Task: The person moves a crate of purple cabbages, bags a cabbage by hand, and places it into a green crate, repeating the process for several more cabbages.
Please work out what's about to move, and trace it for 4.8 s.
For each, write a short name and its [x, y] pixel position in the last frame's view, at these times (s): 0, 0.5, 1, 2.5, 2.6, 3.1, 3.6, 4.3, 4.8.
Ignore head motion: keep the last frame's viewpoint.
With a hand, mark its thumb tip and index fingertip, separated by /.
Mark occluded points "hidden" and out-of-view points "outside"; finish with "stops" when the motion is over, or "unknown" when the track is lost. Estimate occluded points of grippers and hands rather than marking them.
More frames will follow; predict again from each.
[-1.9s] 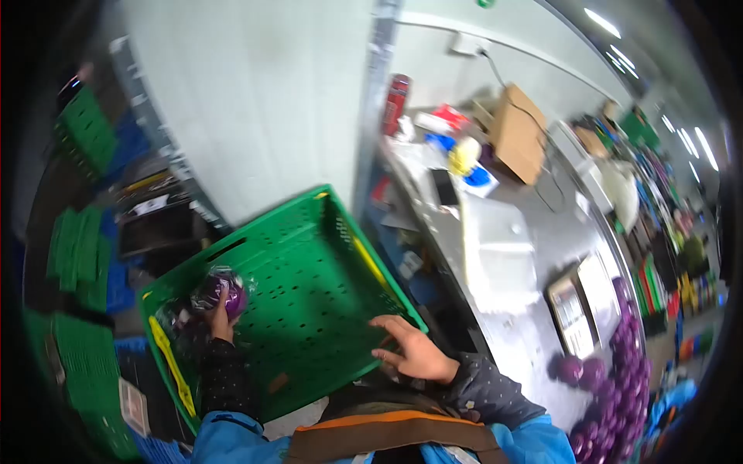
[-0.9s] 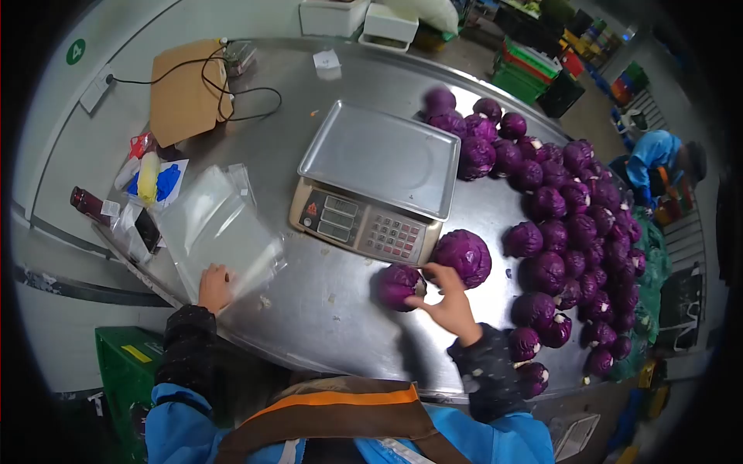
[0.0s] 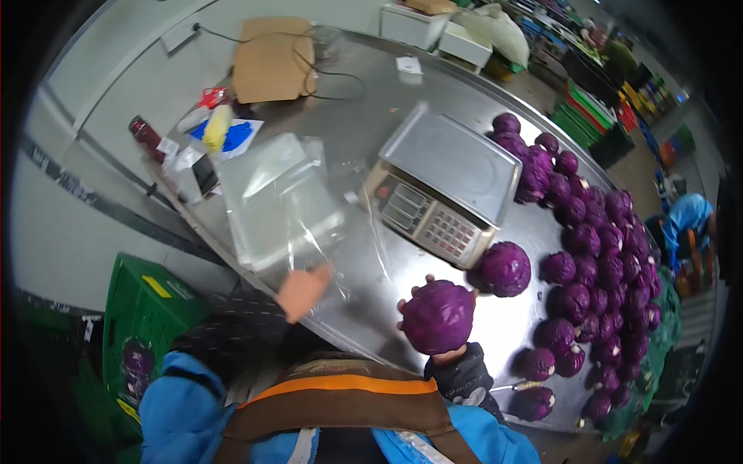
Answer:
purple cabbage: [439, 317] [388, 307] [384, 276] [481, 186] [460, 225] [371, 338] [358, 354] [358, 354] [375, 334]
clear plastic bag: [337, 241] [353, 270] [402, 244] [479, 174] [464, 202] [367, 374] [344, 398] [361, 381] [373, 340]
left hand: [316, 282]/[328, 265] [340, 344]/[377, 304] [396, 203]/[447, 163] [449, 130]/[442, 128] [428, 156]/[420, 156] [323, 400]/[316, 366] [303, 430]/[304, 427] [331, 389]/[344, 385] [341, 324]/[345, 347]
right hand: [473, 290]/[427, 275] [410, 298]/[390, 296] [466, 249]/[465, 229] [539, 171]/[530, 168] [528, 186]/[519, 184] [428, 407]/[414, 400] [294, 433]/[304, 424] [434, 440]/[455, 423] [417, 333]/[413, 352]

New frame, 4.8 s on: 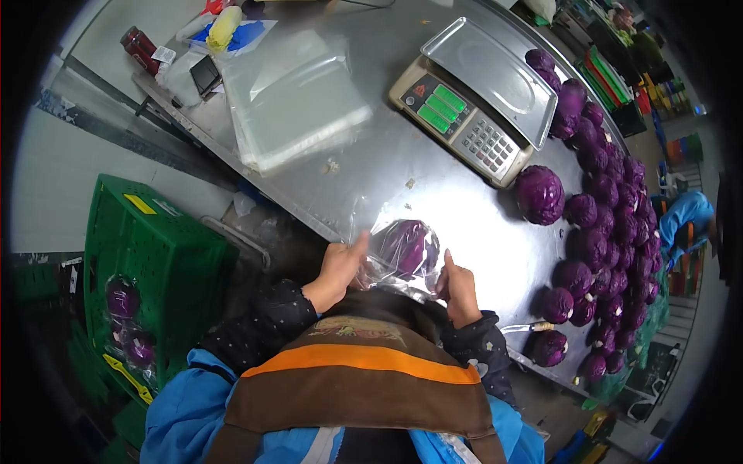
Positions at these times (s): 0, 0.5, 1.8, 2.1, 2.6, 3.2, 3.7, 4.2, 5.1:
purple cabbage: [407, 247] [425, 251] [124, 266] hidden hidden hidden [128, 270] stops
purple cabbage: [589, 247] [589, 247] [589, 247] [589, 247] [591, 239] [547, 239] [416, 248] [418, 224] [418, 224]
clear plastic bag: [401, 255] [422, 262] [124, 266] hidden hidden hidden [128, 270] stops
clear plastic bag: hidden hidden hidden hidden [308, 87] [322, 87] [380, 151] [406, 242] [371, 303]
left hand: [369, 232]/[369, 263] [405, 265]/[418, 216] [116, 261]/[104, 266] [216, 133]/[221, 127] [294, 125]/[297, 115] [297, 124]/[309, 115] [371, 208]/[395, 178] [411, 304]/[481, 278] [306, 359]/[307, 358]
right hand: [452, 251]/[445, 273] [435, 244]/[422, 231] [172, 282]/[165, 264] [255, 249]/[249, 227] [605, 235]/[614, 235] [561, 225]/[565, 221] [455, 231]/[423, 218] [459, 294]/[495, 261] [307, 361]/[321, 350]

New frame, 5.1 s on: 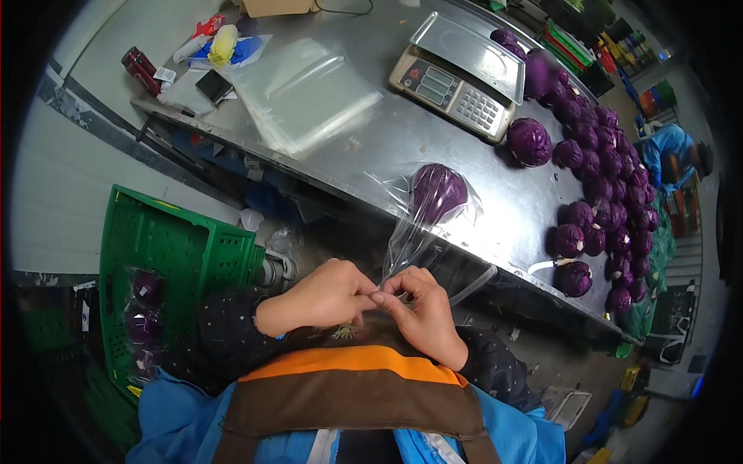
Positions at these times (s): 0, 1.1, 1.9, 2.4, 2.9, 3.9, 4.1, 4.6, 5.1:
purple cabbage: [438, 193] [438, 193] [446, 209] [261, 139] [148, 236] hidden hidden [157, 225] [157, 225]
purple cabbage: [593, 239] [593, 239] [593, 239] hidden hidden [591, 250] [596, 255] [509, 66] [504, 64]
clear plastic bag: [430, 226] [448, 222] [450, 206] [243, 136] [140, 229] hidden hidden [157, 226] [157, 226]
clear plastic bag: hidden hidden hidden hidden hidden [337, 81] [330, 79] [330, 85] [352, 66]
left hand: [376, 301]/[374, 305] [419, 234]/[427, 234] [430, 198]/[453, 165] [259, 174]/[224, 130] [154, 246]/[153, 239] [329, 119]/[327, 110] [331, 115]/[325, 107] [322, 114]/[326, 106] [324, 83]/[346, 54]
right hand: [377, 303]/[389, 289] [555, 327]/[552, 313] [455, 202]/[455, 185] [283, 172]/[280, 106] [215, 221]/[206, 194] [592, 236]/[600, 242] [612, 240]/[605, 239] [506, 63]/[515, 54] [538, 48]/[535, 59]

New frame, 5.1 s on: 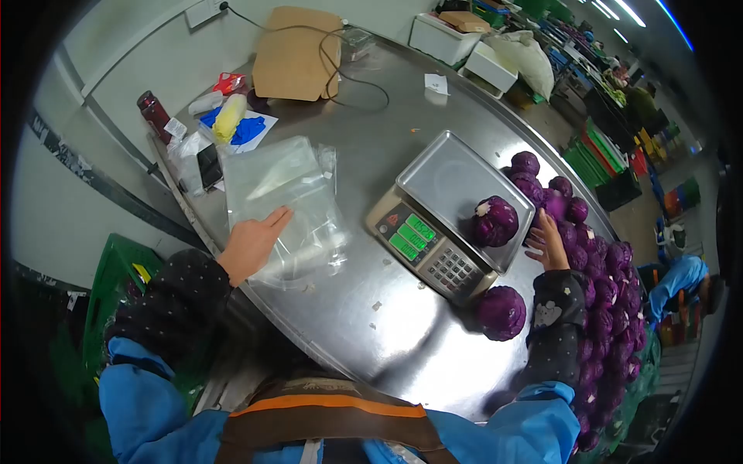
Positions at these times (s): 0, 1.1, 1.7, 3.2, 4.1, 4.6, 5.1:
purple cabbage: [495, 222] [495, 222] [371, 372] [357, 397] [363, 378] [360, 383] [368, 372]
clear plastic bag: [293, 226] [334, 355] [318, 430] [335, 440] [363, 396] [350, 406] [363, 371]
left hand: [261, 243]/[289, 211] [360, 408]/[399, 393] [281, 440]/[279, 445] [322, 427]/[345, 426] [323, 383]/[342, 388] [313, 389]/[327, 393] [338, 329]/[336, 355]
right hand: [541, 211]/[540, 214] [386, 401]/[394, 381] outside/[396, 458] [294, 463]/[303, 463] [390, 415]/[396, 406] [374, 432]/[371, 428] [422, 385]/[418, 386]

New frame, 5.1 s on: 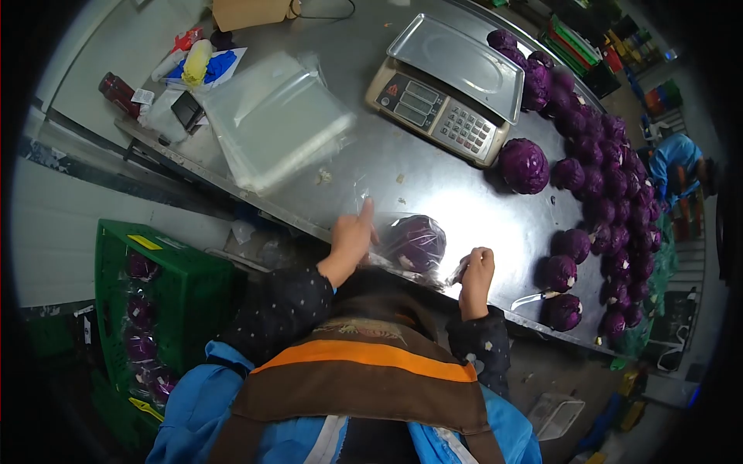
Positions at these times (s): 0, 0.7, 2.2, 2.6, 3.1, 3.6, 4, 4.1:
purple cabbage: [416, 244] [431, 239] [425, 241] [426, 247] [424, 234] [132, 326] [168, 354] [162, 356]
clear plastic bag: [409, 247] [412, 256] [418, 247] [419, 251] [427, 235] [124, 326] [164, 356] [159, 356]
left hand: [370, 201]/[374, 237] [431, 250]/[425, 207] [390, 211]/[398, 225] [380, 228]/[374, 231] [411, 240]/[405, 200] [116, 336]/[122, 321] [157, 347]/[159, 364] [156, 349]/[156, 367]
right hand: [475, 249]/[470, 253] [499, 351]/[501, 340] [507, 216]/[500, 211] [452, 225]/[460, 233] [421, 256]/[418, 230] [162, 350]/[128, 313] [168, 351]/[148, 333] [188, 336]/[172, 317]

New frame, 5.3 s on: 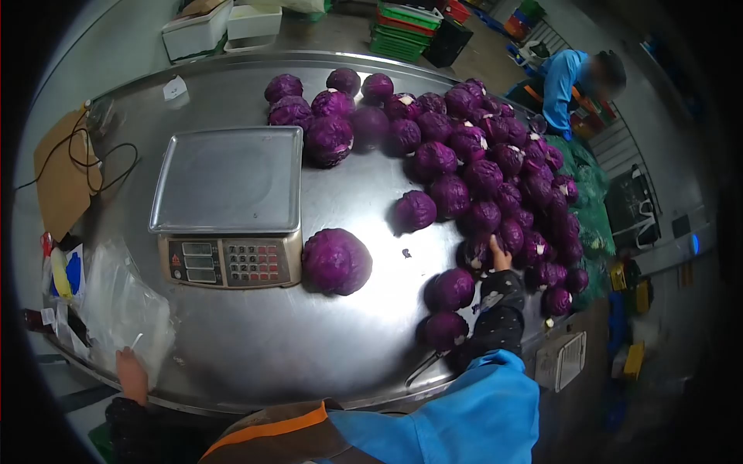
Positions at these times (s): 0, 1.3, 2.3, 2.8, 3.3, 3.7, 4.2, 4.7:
purple cabbage: [478, 252] [231, 448] [252, 456] [262, 460] [261, 440] stops
clear plastic bag: [128, 316] [253, 462] outside outside outside outside outside [285, 454]
left hand: [131, 364]/[130, 355] outside/[264, 453] outside/[242, 457] outside outside outside outside [272, 463]/[280, 459]
right hand: [490, 239]/[501, 252] outside outside outside outside outside outside outside/[415, 463]

